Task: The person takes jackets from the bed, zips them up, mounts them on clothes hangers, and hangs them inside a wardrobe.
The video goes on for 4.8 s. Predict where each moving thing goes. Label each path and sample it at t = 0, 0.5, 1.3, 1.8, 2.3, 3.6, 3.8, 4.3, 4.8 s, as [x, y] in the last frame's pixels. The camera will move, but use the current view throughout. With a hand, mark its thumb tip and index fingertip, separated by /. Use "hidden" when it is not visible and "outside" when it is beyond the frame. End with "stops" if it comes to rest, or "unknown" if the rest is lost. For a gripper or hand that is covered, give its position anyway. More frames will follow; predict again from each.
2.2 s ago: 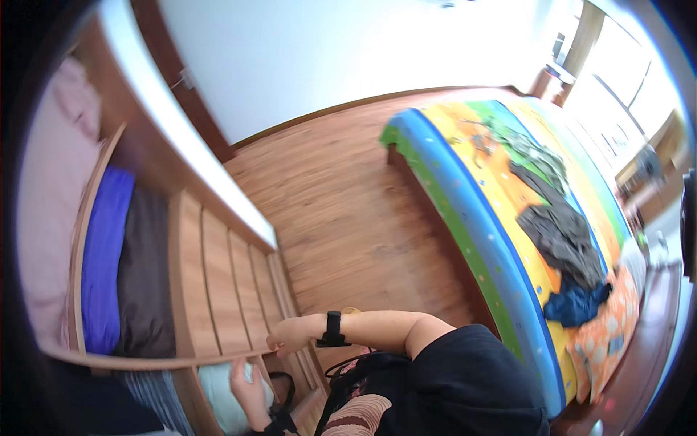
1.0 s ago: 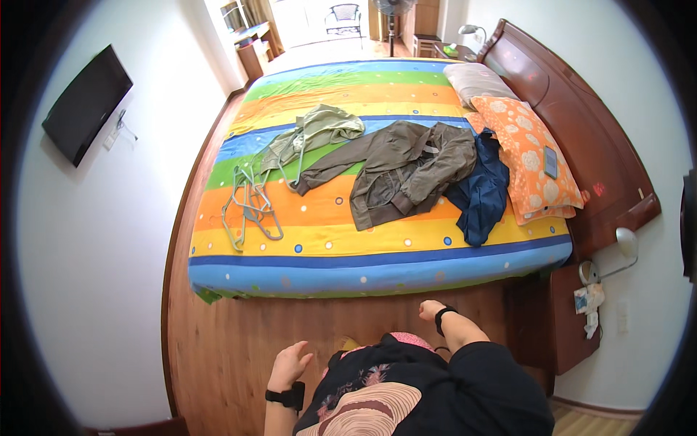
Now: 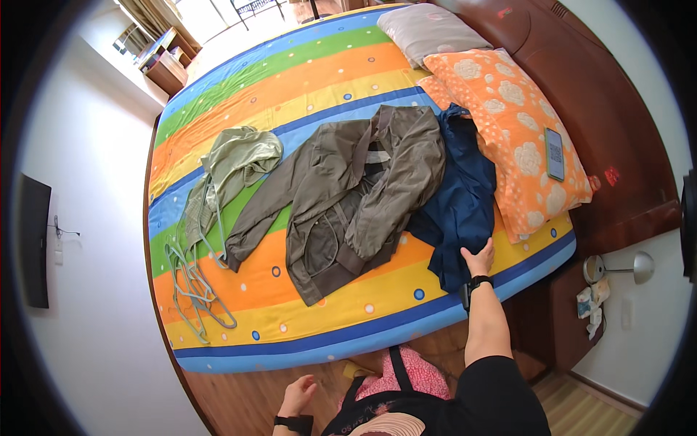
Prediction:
olive-brown bomber jacket: [354, 196] [351, 195] [343, 301] [334, 310] [238, 391] [198, 347] [198, 344] [207, 360] [254, 399]
pale green clothes hanger: [212, 229] [212, 229] [212, 229] [212, 229] [212, 229] [230, 213] [225, 212] [240, 217] [254, 419]
left hand: [315, 386]/[311, 377] [324, 366]/[320, 357] [323, 363]/[318, 356] [333, 352]/[326, 338] [244, 391]/[223, 376] [225, 368]/[224, 367] [216, 366]/[217, 365] [172, 355]/[175, 351] [188, 396]/[192, 386]
right hand: [464, 249]/[491, 237] [379, 238]/[406, 226] [356, 342]/[356, 340] [359, 251]/[362, 247] [289, 420]/[267, 417] [237, 254]/[238, 246] [234, 246]/[236, 243] [249, 271]/[255, 263] [235, 420]/[232, 411]

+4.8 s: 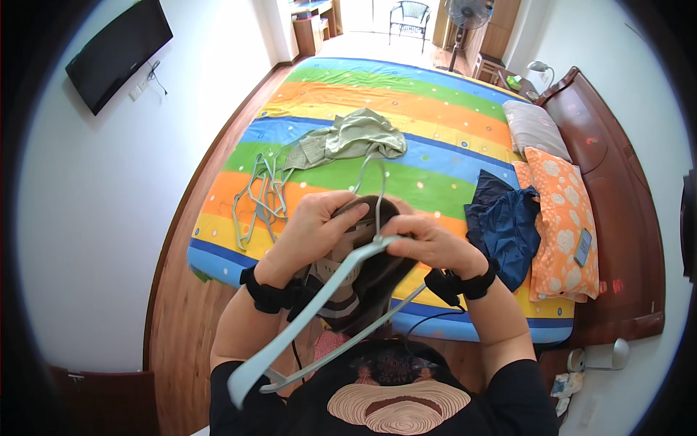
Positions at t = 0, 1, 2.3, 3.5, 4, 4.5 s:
olive-brown bomber jacket: [359, 272] [460, 224] [317, 218] [322, 223] [343, 207] [356, 179]
pale green clothes hanger: [348, 289] [531, 185] [436, 197] [326, 170] [339, 122] [328, 65]
left hand: [363, 210]/[359, 210] [393, 178]/[398, 162] [260, 174]/[241, 146] [190, 182]/[186, 171] [215, 154]/[211, 148] [184, 141]/[184, 137]
right hand: [388, 252]/[383, 247] [552, 176]/[563, 175] [488, 222]/[481, 221] [483, 205]/[477, 203] [473, 217]/[476, 213] [500, 174]/[518, 147]

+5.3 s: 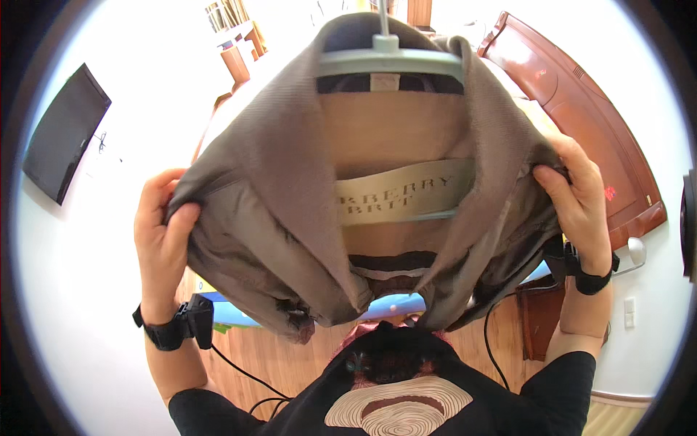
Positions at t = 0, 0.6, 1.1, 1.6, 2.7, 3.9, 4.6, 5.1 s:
olive-brown bomber jacket: [370, 196] [369, 214] [367, 225] [368, 228] [370, 231] stops
pale green clothes hanger: [387, 68] [358, 118] [358, 136] stops
left hand: [191, 204]/[185, 172] [313, 242]/[313, 237] [350, 301]/[346, 309] [375, 290]/[376, 292] [384, 285]/[385, 290] [385, 296]/[385, 299] [376, 285]/[379, 293] [382, 286]/[382, 292]
right hand: [536, 171]/[533, 142] [406, 148]/[406, 136] [405, 297]/[407, 301] [398, 292]/[397, 295] [392, 287]/[392, 288] [388, 290]/[389, 294] stops

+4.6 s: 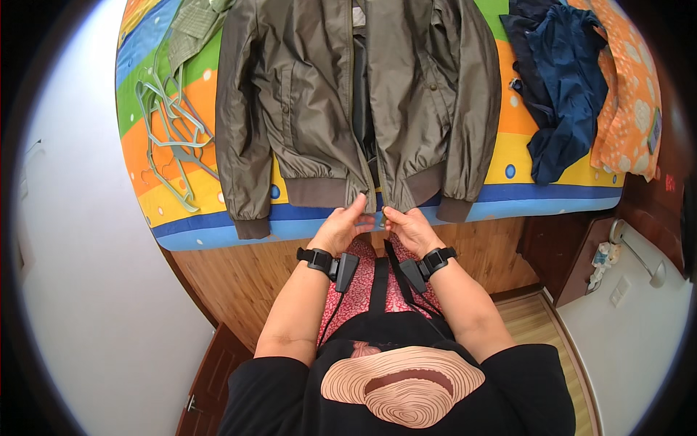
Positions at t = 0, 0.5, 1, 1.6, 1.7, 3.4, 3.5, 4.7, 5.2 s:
olive-brown bomber jacket: [357, 98] [357, 99] [356, 99] [358, 99] [358, 99] [357, 78] [356, 78] [347, 65] [359, 80]
left hand: [367, 200]/[371, 207] [376, 200]/[375, 206] [382, 200]/[379, 206] [385, 195]/[384, 199] [385, 195]/[384, 199] [382, 207]/[385, 210] [382, 209]/[385, 212] [373, 217]/[376, 225] [303, 167]/[310, 172]
right hand: [387, 208]/[384, 211] [390, 207]/[387, 210] [394, 205]/[390, 205] [396, 203]/[393, 199] [397, 203]/[393, 199] [393, 204]/[394, 200] [392, 204]/[393, 200] outside outside

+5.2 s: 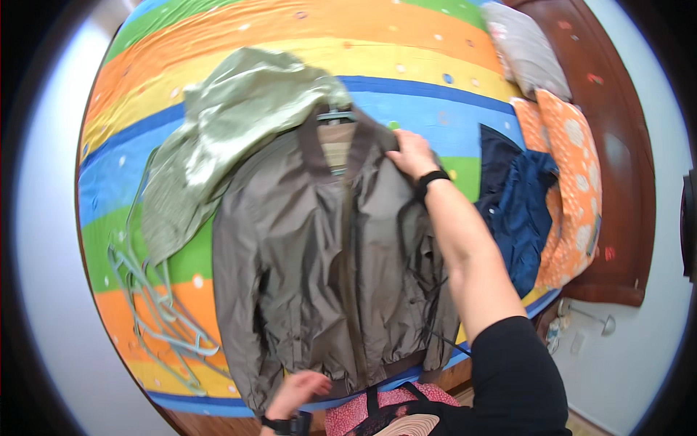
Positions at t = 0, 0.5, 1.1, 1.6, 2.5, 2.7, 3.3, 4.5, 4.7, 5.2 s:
olive-brown bomber jacket: [332, 256] [370, 284] [403, 300] [427, 344] outside outside outside outside outside outside
pale green clothes hanger: [335, 117] [331, 253] [311, 353] [343, 426] outside outside outside outside outside outside
dark blue jacket: [517, 207] [517, 207] [517, 207] [516, 213] [575, 332] [580, 383] hidden hidden hidden outside
left hand: [317, 377]/[322, 379] [254, 287]/[232, 249] [294, 339]/[300, 330] outside outside outside outside unknown
right hand: [389, 152]/[397, 136] [419, 244]/[416, 236] [491, 219]/[501, 206] [509, 213]/[510, 211] [603, 329]/[604, 316] [623, 371]/[628, 362] unknown

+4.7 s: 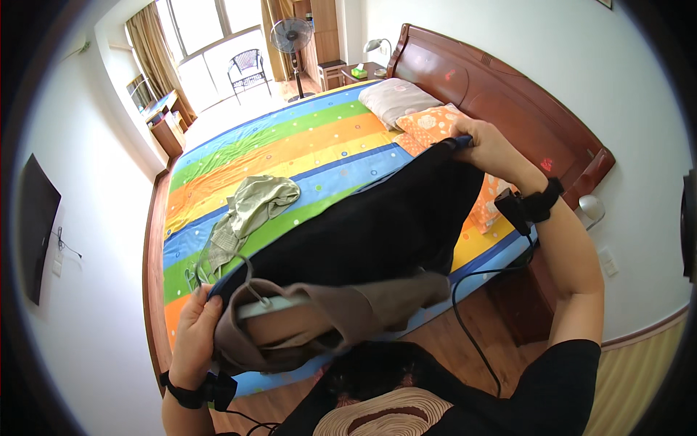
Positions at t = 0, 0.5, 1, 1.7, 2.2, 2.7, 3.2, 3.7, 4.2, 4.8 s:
olive-brown bomber jacket: [321, 316] [302, 305] [305, 313] [340, 295] [354, 297] [368, 298] [401, 265] [467, 242] [513, 166] [522, 153]
pale green clothes hanger: [269, 306] [282, 262] [261, 270] [325, 252] [370, 252] [455, 227] [472, 181] [496, 135] [519, 91] [523, 110]
dark blue jacket: [365, 234] [411, 255] [407, 243] [424, 242] [411, 247] [327, 215] [371, 194] [409, 204] [434, 178] [425, 199]
left hand: [219, 299]/[229, 295] [235, 282]/[243, 278] [212, 286]/[223, 274] [249, 267]/[256, 260] [286, 252]/[291, 252] [242, 198]/[233, 181] [267, 196]/[263, 176] [374, 285]/[358, 261] [424, 332]/[429, 327] [314, 219]/[269, 162]
right hand: [452, 154]/[456, 147] [416, 317]/[414, 318] [446, 219]/[451, 187] [424, 225]/[407, 205] [439, 245]/[427, 228] [507, 207]/[496, 186] [539, 177]/[533, 161] [548, 157]/[544, 145] [560, 132]/[557, 122] [556, 141]/[551, 130]

